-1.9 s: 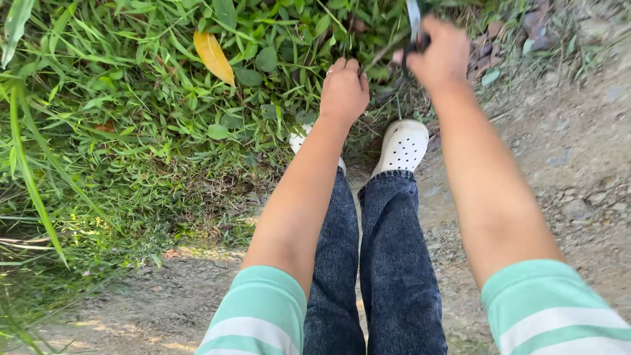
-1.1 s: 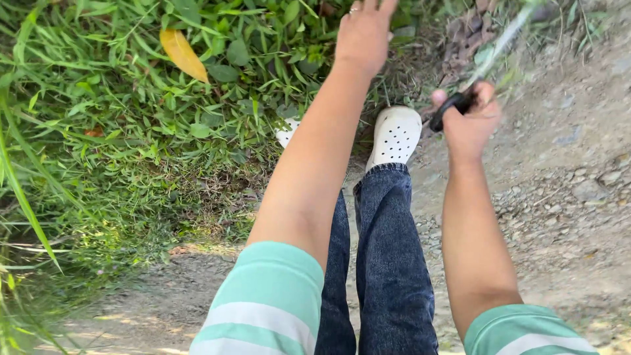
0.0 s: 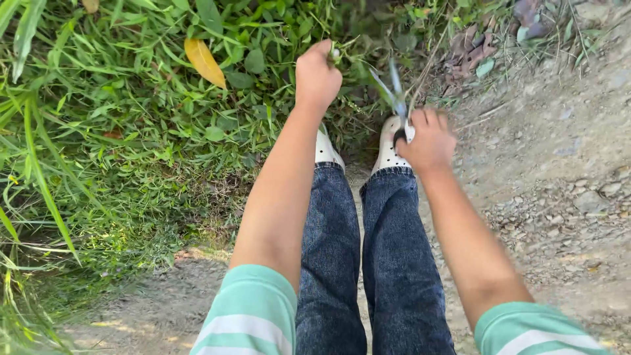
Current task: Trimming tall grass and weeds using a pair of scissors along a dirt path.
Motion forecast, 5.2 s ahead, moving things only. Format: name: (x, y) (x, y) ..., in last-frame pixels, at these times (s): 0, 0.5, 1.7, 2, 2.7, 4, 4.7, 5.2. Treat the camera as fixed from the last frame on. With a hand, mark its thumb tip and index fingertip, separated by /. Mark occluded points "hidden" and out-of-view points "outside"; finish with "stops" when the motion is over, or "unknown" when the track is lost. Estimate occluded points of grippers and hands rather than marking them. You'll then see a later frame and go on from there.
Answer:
black-handled scissors: (400, 106) (364, 62) (470, 135) (595, 115) (540, 137) (467, 99) (454, 71) (614, 175)
bunch of thin weed stems: (340, 53) (364, 80) (385, 119) (446, 64) hidden hidden hidden hidden
left hand: (327, 66)/(331, 53) (354, 86)/(355, 77) (375, 134)/(379, 131) (453, 98)/(403, 59) outside (443, 3)/outside (419, 60)/(422, 45) (485, 127)/(472, 123)
right hand: (398, 137)/(414, 123) (374, 98)/(378, 79) (444, 160)/(472, 153) (518, 143)/(582, 134) (503, 155)/(536, 148) (436, 122)/(459, 114) (444, 99)/(465, 74) (537, 216)/(614, 200)

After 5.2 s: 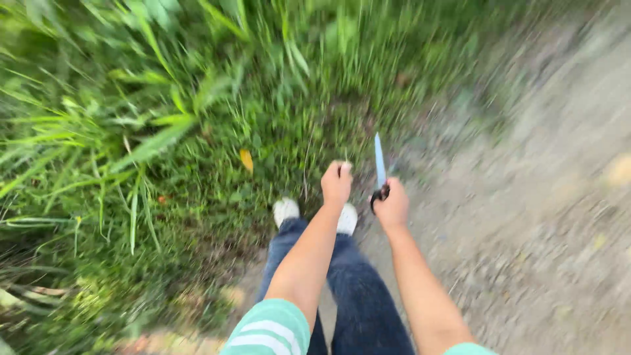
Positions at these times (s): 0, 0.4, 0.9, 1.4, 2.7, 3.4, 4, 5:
black-handled scissors: (382, 179) (387, 194) (317, 298) (215, 343) outside outside outside outside
left hand: (347, 165)/(347, 168) (358, 162)/(353, 161) (264, 198)/(273, 193) (171, 321)/(171, 312) outside outside outside outside
right hand: (370, 197)/(385, 187) (373, 217)/(407, 199) (328, 312)/(345, 305) outside/(241, 333) outside outside outside outside

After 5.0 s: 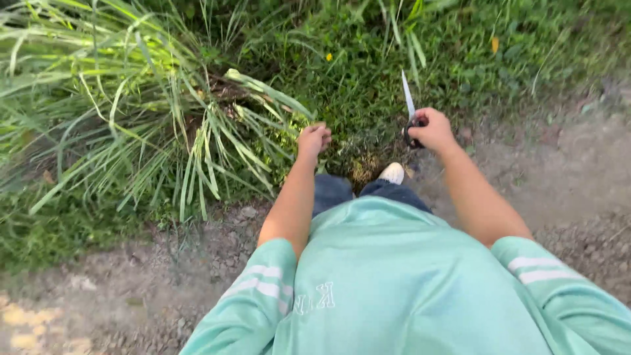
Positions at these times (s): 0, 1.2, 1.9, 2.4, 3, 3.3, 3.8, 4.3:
black-handled scissors: (411, 112) (371, 150) (368, 136) (377, 138) (358, 154) (359, 152) (347, 147) (349, 146)
left hand: (322, 124)/(325, 122) (345, 141)/(342, 143) (351, 146)/(353, 144) (349, 150)/(350, 148) (340, 128)/(341, 131) (341, 134)/(339, 138) (341, 145)/(340, 148) (343, 145)/(342, 147)
right hand: (408, 133)/(412, 120) (362, 157)/(370, 157) (363, 140)/(370, 141) (368, 142)/(377, 141) (351, 163)/(360, 161) (354, 156)/(357, 160) (346, 149)/(347, 152) (352, 147)/(348, 150)

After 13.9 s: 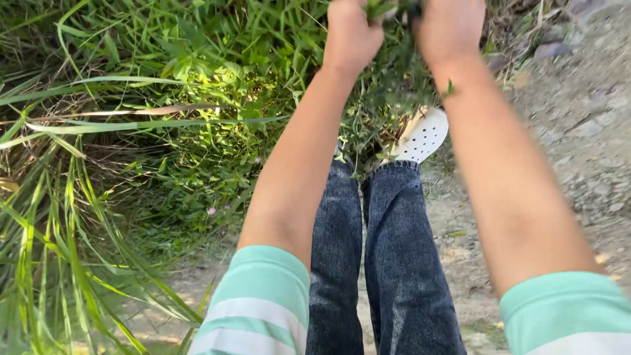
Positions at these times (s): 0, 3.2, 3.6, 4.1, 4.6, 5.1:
black-handled scissors: (411, 10) hidden (499, 47) (447, 106) outside outside
leafy green weed sprig: (380, 10) (362, 44) (356, 59) (345, 89) (409, 112) (537, 180)
left hand: (374, 17)/(379, 3) (339, 32)/(338, 31) unknown

